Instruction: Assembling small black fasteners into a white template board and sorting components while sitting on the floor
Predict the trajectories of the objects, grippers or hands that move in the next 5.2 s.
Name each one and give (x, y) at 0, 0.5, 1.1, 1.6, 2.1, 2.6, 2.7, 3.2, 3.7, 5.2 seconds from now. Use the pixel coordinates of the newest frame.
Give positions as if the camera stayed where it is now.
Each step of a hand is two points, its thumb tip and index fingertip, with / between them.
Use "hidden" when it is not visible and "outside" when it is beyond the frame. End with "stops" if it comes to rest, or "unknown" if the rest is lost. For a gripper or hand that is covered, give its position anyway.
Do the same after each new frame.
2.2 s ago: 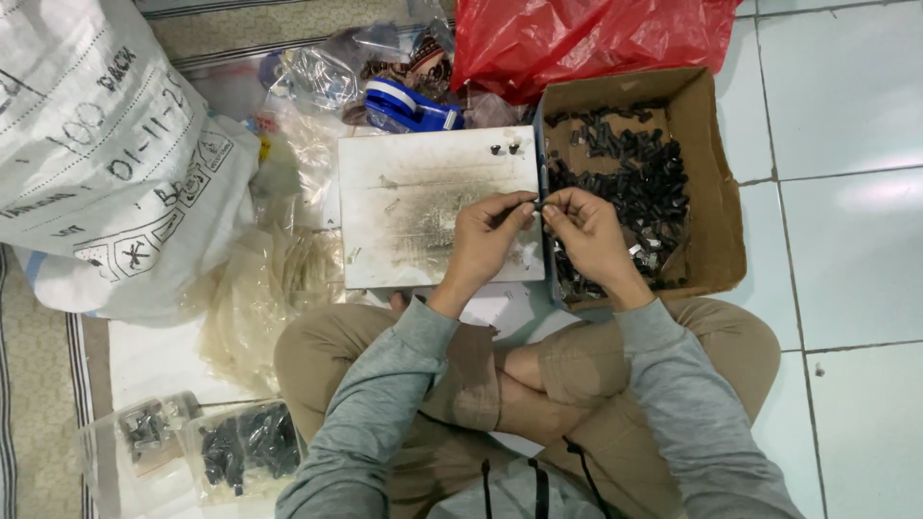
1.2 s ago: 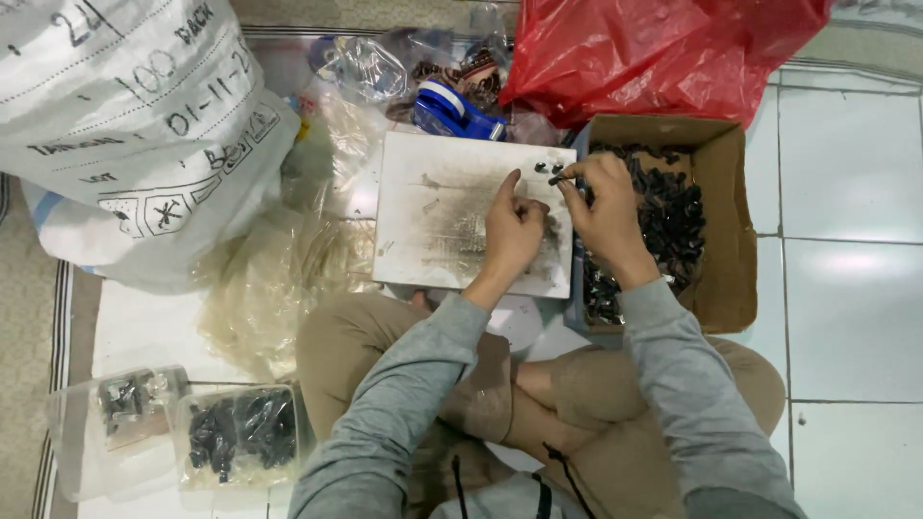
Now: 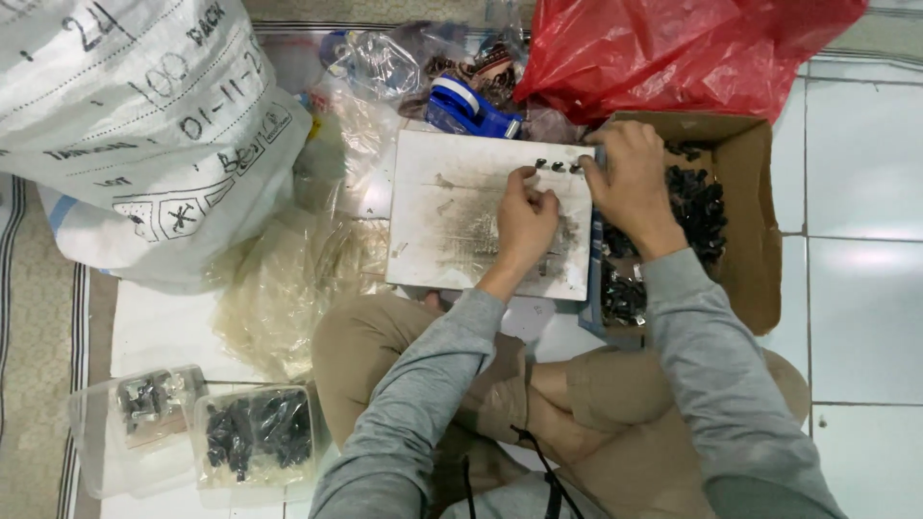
small black fastener: hidden hidden hidden hidden hidden hidden hidden (688, 245) (613, 225) (619, 226)
left hand: (549, 194)/(535, 172) (617, 245)/(604, 250) (632, 242)/(632, 247) (645, 242)/(650, 237) (653, 247)/(655, 235) (649, 262)/(647, 251) (652, 259)/(652, 252) (605, 246)/(608, 234) (590, 227)/(590, 214) (598, 223)/(600, 210)
right hand: (583, 162)/(589, 142) (668, 294)/(673, 284) (661, 265)/(658, 253) (670, 252)/(662, 241) (664, 257)/(660, 256) (674, 254)/(667, 263) (672, 252)/(667, 246) (676, 238)/(679, 218) (617, 226)/(621, 213) (619, 227)/(620, 214)

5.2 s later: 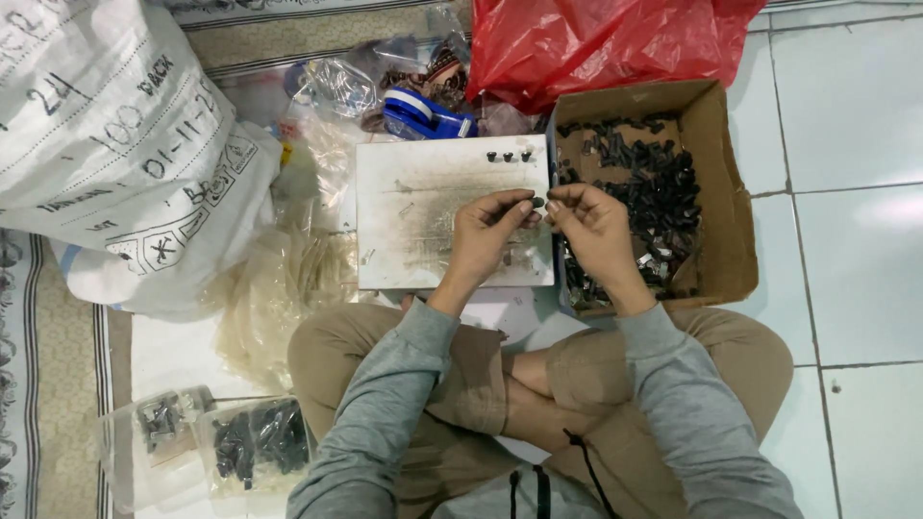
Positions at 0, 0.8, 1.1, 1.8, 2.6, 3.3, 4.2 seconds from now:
small black fastener: (539, 203) (542, 208) (542, 198) (494, 169) (478, 156) (488, 161) (488, 161)
left hand: (529, 204)/(530, 191) (537, 209)/(539, 199) (527, 201)/(531, 191) (470, 198)/(457, 168) (476, 195)/(464, 161) (537, 215)/(523, 230) (629, 235)/(634, 229)
right hand: (552, 205)/(553, 193) (546, 210)/(543, 210) (555, 195)/(544, 196) (495, 170)/(497, 165) (481, 167)/(476, 153) (649, 287)/(653, 273) (652, 249)/(652, 231)

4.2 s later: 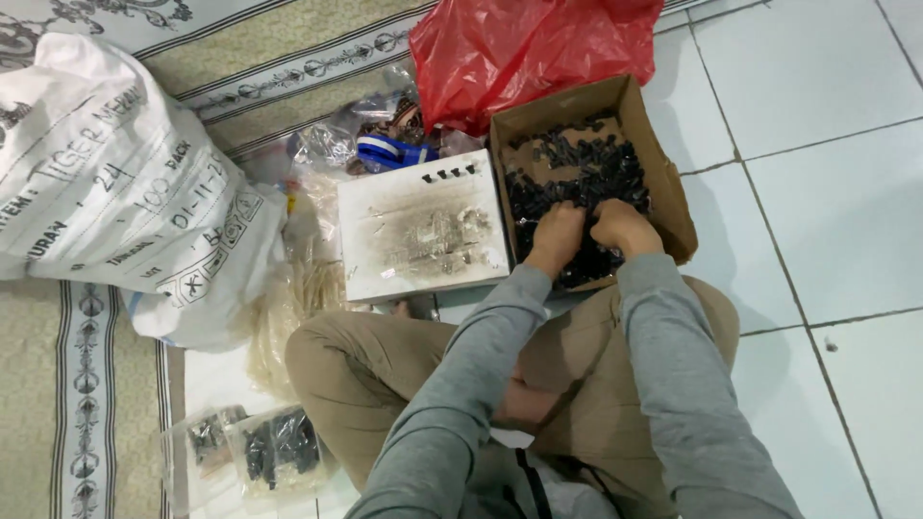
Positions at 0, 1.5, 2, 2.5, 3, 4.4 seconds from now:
small black fastener: hidden (580, 194) (495, 210) (498, 201) (495, 207) (426, 179)
left hand: (572, 223)/(575, 217) (537, 211)/(541, 201) (478, 212)/(481, 202) (484, 206)/(483, 197) (483, 207)/(484, 198) (426, 206)/(409, 189)
right hand: (593, 231)/(597, 217) (576, 195)/(573, 194) (497, 198)/(493, 199) (493, 196)/(492, 196) (489, 201)/(487, 200) (418, 176)/(418, 172)

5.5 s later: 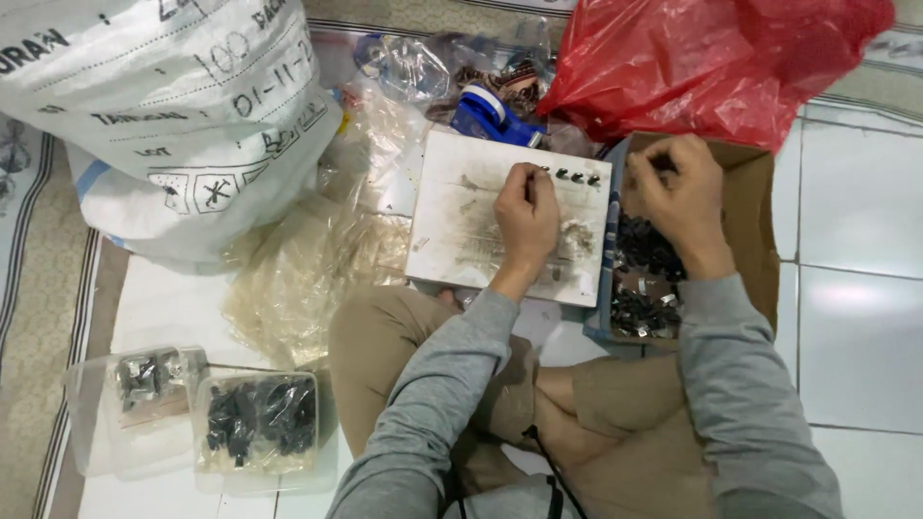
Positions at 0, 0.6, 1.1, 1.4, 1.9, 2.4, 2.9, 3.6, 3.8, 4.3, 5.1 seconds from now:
small black fastener: hidden hidden hidden hidden hidden hidden (636, 239) (601, 214) (604, 217) (607, 223) (539, 170)
left hand: (541, 174)/(547, 178) (644, 307)/(641, 307) (626, 293)/(625, 302) (644, 293)/(645, 286) (635, 296)/(636, 290) (664, 281)/(661, 269) (610, 252)/(614, 243) (596, 219)/(596, 207) (601, 219)/(601, 208) (608, 224)/(610, 213) (529, 200)/(512, 167)
right hand: (634, 154)/(642, 156) (652, 309)/(655, 292) (662, 304)/(651, 289) (661, 291)/(651, 282) (654, 287)/(648, 291) (692, 272)/(678, 271) (648, 242)/(645, 236) (618, 212)/(614, 213) (619, 215)/(616, 217) (621, 221)/(615, 224) (551, 174)/(553, 171)

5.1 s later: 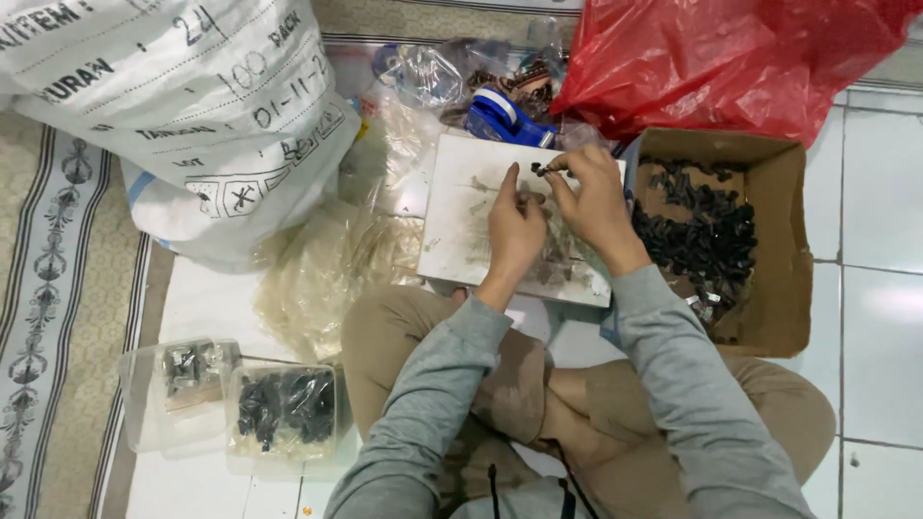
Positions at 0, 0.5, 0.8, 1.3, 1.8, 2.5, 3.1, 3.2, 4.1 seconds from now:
small black fastener: (539, 169) (520, 162) stops
left hand: (528, 199)/(513, 166) (519, 195)/(510, 163) (521, 196)/(511, 163) (537, 191)/(514, 170) (627, 249)/(634, 239) (700, 246)/(717, 233) (690, 250)/(693, 244) (695, 250)/(699, 237) (704, 244)/(705, 238)
right hand: (550, 172)/(552, 169) (522, 167)/(526, 159) (524, 172)/(526, 159) (573, 165)/(581, 153) (715, 256)/(719, 245) (715, 264)/(713, 250) (726, 262)/(716, 246) (730, 261)/(719, 247) (716, 245)/(708, 244)

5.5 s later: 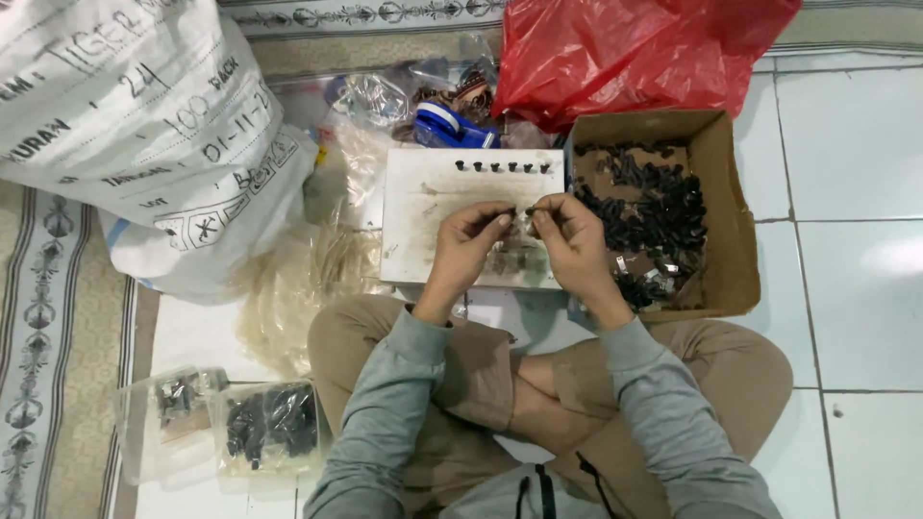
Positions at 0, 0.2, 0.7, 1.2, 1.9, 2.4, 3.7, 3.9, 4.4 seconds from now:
small black fastener: (528, 212) (528, 207) (525, 212) (526, 213) (453, 170) (452, 168) stops
left hand: (509, 218)/(511, 206) (514, 214)/(517, 200) (515, 211)/(517, 201) (518, 215)/(520, 204) (443, 203)/(420, 177) (445, 202)/(429, 172) (539, 222)/(534, 224) (603, 259)/(609, 253) (632, 229)/(633, 230)
right hand: (538, 212)/(532, 213) (542, 206)/(537, 207) (537, 208)/(532, 210) (535, 216)/(531, 214) (457, 167)/(456, 159) (451, 171)/(448, 163) (650, 243)/(654, 231) (631, 270)/(638, 260) (660, 253)/(651, 235)

